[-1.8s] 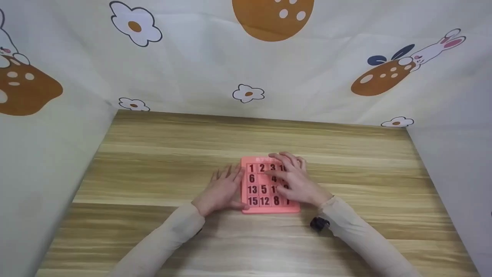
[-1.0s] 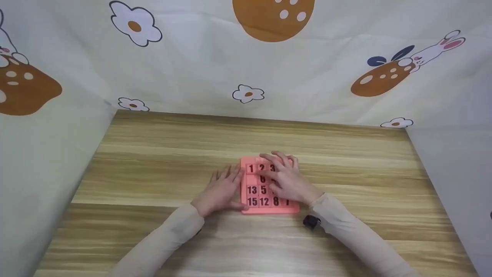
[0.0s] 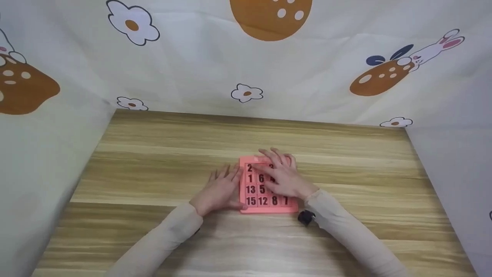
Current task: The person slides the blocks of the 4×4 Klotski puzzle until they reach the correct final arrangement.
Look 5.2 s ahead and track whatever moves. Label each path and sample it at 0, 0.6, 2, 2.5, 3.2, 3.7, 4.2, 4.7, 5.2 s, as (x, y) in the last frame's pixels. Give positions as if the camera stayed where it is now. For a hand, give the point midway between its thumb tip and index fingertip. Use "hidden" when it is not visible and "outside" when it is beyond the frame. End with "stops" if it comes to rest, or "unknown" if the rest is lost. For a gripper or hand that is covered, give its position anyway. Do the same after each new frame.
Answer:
pink tile number 1: (250, 178) (250, 178) (250, 178) (250, 178) (250, 178) (250, 178) (249, 173) (250, 168) (250, 168)
pink tile number 2: (250, 168) (249, 168) (249, 168) (249, 168) (249, 168) (260, 168) stops
pink tile number 4: (272, 178) (272, 178) (272, 178) (281, 168) hidden hidden hidden hidden (282, 167)
pink tile number 10: (281, 167) (281, 167) (283, 179) stops
right hand: (257, 174) (270, 179) (286, 180) (280, 176) (271, 174) (258, 174) (253, 180) (265, 171) (279, 172)

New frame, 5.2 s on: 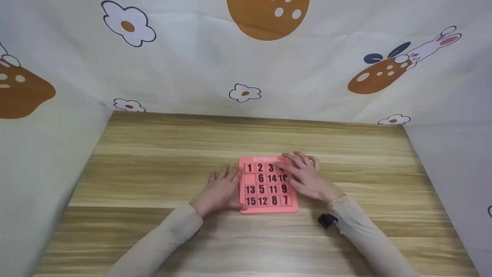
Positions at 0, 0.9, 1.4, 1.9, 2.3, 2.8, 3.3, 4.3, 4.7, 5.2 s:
pink tile number 5: (261, 189) (261, 189) (261, 189) (261, 189) (261, 189) (250, 189) (250, 189) (250, 178) stops
pink tile number 6: (261, 178) (261, 178) (261, 178) (261, 178) (261, 178) (261, 178) (262, 189) stops
pink tile number 13: (250, 189) (250, 189) (250, 189) (257, 175) stops
right hand: (279, 172) (269, 188) (256, 197) (264, 191) (256, 188) (258, 195) (260, 191) (255, 185) (270, 181) (277, 182)

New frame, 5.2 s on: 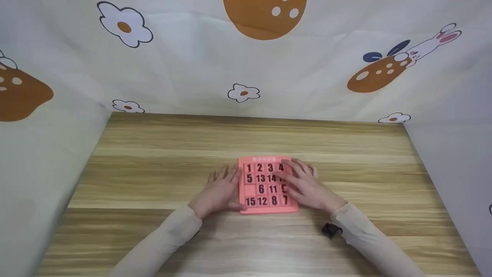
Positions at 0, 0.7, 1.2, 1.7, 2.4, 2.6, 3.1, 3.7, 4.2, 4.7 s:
pink tile number 8: (274, 201) (274, 201) (274, 201) (274, 201) (274, 201) (274, 201) (274, 201) (262, 201) stops
pink tile number 11: (273, 189) (273, 189) (273, 189) (273, 189) (273, 189) (273, 189) (273, 189) (273, 189) (274, 201) (274, 201)
pink tile number 12: (263, 201) (263, 201) (263, 201) (263, 201) (263, 201) (263, 201) (251, 201) stops
pink tile number 14: (271, 178) (271, 178) (271, 178) (271, 178) (271, 178) (271, 178) (271, 178) (271, 178) (271, 179) (273, 188)
pink tile number 15: (251, 202) (251, 202) (251, 202) (251, 202) (250, 190) stops
right hand: (277, 182) (277, 192) (273, 196) (267, 204) (259, 199) (266, 205) (267, 204) (271, 198) (272, 189) (263, 188)

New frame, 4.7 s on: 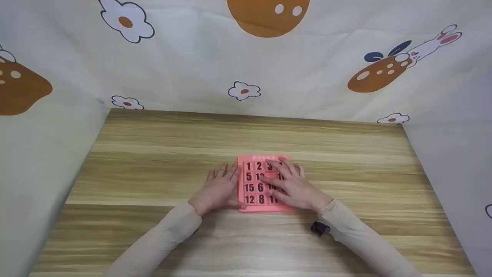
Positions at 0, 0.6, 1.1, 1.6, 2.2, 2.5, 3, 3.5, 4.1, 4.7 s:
pink tile number 6: (261, 188) (261, 188) (261, 188) (261, 176) stops
pink tile number 13: (260, 176) (260, 176) (271, 176) stops
right hand: (263, 187) (266, 188) (266, 187) (262, 185) (280, 180) stops

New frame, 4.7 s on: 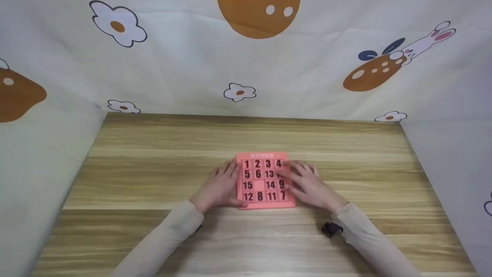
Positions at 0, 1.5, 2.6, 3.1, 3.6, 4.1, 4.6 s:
pink tile number 9: (281, 185) (279, 184) (270, 185) (272, 194) stops
pink tile number 11: (271, 196) (271, 196) (279, 195) (281, 196) stops
pink tile number 13: (269, 174) (269, 174) (269, 174) (269, 174) (269, 174) (270, 175) (270, 184)
right hand: (277, 182) (283, 190) (278, 202) (274, 197) (273, 195) (271, 185) (281, 180)

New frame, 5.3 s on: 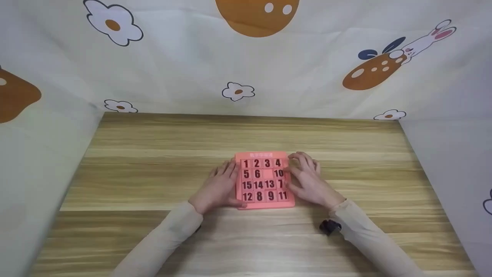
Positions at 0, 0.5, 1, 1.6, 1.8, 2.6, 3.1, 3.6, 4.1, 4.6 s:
pink tile number 7: (281, 184) (281, 184) (281, 184) (279, 174) stops
pink tile number 10: (279, 173) (279, 174) (269, 174) (269, 174) (269, 174) (270, 185) stops
pink tile number 13: (270, 184) (270, 184) (270, 184) (270, 184) (270, 184) (281, 184) stops
right hand: (281, 180) (278, 180) (274, 184) (280, 185) (275, 190) (273, 192) (274, 185) (284, 180) (280, 187) (284, 191)

